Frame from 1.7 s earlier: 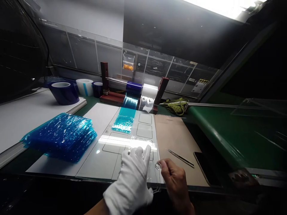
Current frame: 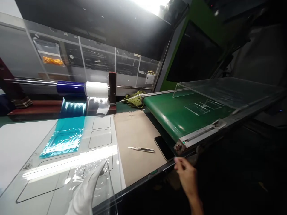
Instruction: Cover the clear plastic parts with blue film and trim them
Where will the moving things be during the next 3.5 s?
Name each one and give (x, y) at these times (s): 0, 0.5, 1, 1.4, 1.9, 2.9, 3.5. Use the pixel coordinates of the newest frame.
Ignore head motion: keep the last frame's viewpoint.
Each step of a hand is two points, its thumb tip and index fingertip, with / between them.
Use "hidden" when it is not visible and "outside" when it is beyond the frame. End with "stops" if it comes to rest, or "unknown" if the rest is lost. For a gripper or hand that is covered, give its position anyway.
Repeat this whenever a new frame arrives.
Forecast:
slim metal craft knife: (142, 149) (134, 149) hidden hidden hidden (131, 156) hidden
clear plastic panel: (92, 161) (92, 161) (92, 161) (92, 161) (92, 161) (93, 164) (86, 189)
clear plastic panel: (94, 202) (87, 209) outside outside outside hidden (93, 161)
right hand: (177, 158)/(174, 162) (130, 150)/(129, 153) outside outside outside (84, 197)/(91, 160) (103, 144)/(98, 122)

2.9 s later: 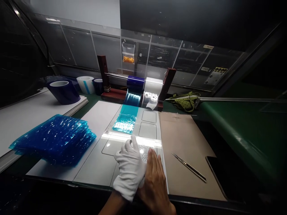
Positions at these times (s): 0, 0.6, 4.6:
slim metal craft knife: (190, 168) hidden (155, 166)
clear plastic panel: (146, 152) (141, 178) (141, 178)
left hand: (142, 150)/(132, 135) (121, 150)/(102, 138) (130, 209)/(126, 174)
right hand: (139, 177)/(151, 151) (151, 137)/(153, 117) (155, 161)/(155, 167)

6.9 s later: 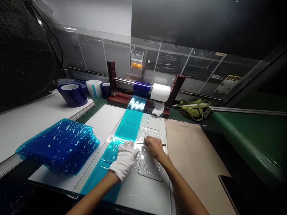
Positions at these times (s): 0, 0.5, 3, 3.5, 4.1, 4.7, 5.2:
slim metal craft knife: (152, 144) (183, 156) hidden (118, 162) hidden hidden (147, 157)
plastic panel with blue film: (102, 184) (102, 184) (102, 184) (102, 184) (96, 190) (38, 135) hidden
right hand: (145, 144)/(146, 143) (176, 153)/(174, 157) unknown

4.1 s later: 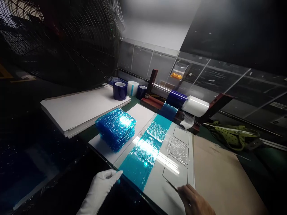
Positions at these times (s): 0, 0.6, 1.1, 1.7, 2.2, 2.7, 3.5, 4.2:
slim metal craft knife: hidden hidden (176, 165) (158, 139) (185, 166) (169, 165) (186, 183) (195, 178)
plastic panel with blue film: (135, 170) (114, 115) hidden hidden hidden hidden hidden hidden
left hand: (125, 171)/(114, 185) (105, 112)/(102, 113) (143, 148)/(143, 139) (144, 140)/(144, 135) (147, 145)/(143, 135) (144, 159)/(145, 140) unknown

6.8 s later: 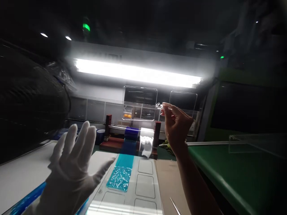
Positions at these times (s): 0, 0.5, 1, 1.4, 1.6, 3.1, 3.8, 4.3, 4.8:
clear curly plastic sprue: (160, 107) (145, 101) (132, 105) (113, 118) (110, 117) outside hidden hidden hidden
clear plastic panel: (140, 104) (119, 99) (102, 102) (90, 118) (83, 117) outside outside outside outside
clear plastic panel: (183, 107) (173, 100) (165, 100) (153, 105) (146, 101) outside outside outside (177, 203)
left hand: (113, 156)/(94, 131) (105, 138)/(62, 86) (124, 129)/(92, 71) (113, 135)/(79, 93) (114, 134)/(74, 97) outside/(112, 195) outside/(118, 204) outside/(126, 207) outside/(124, 201)
right hand: (165, 107)/(161, 105) (151, 104)/(148, 99) (134, 111)/(132, 106) (111, 126)/(107, 120) (108, 128)/(105, 116) outside/(149, 196) outside/(143, 182) outside/(162, 204) outside/(176, 181)

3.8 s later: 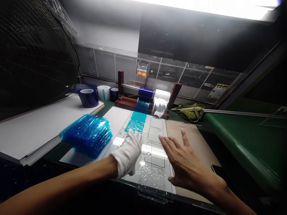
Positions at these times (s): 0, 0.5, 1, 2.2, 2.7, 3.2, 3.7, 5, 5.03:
clear plastic panel: (130, 154) (131, 168) (136, 159) (153, 200) (155, 214) (166, 210) (141, 176) (139, 173) (139, 173)
clear plastic panel: (161, 164) (172, 176) (185, 152) hidden hidden hidden (165, 180) (155, 149) (155, 149)
left hand: (129, 166)/(135, 144) (130, 193)/(142, 147) (141, 178)/(139, 143) outside/(149, 170) outside/(151, 180) outside/(163, 172) (127, 164)/(152, 172) (131, 166)/(156, 183) (131, 166)/(156, 182)
right hand: (170, 175)/(161, 134) (181, 202)/(173, 151) (187, 164)/(188, 138) (165, 213)/(159, 213) outside outside (172, 175)/(180, 154) (158, 161)/(159, 137) (158, 161)/(158, 137)

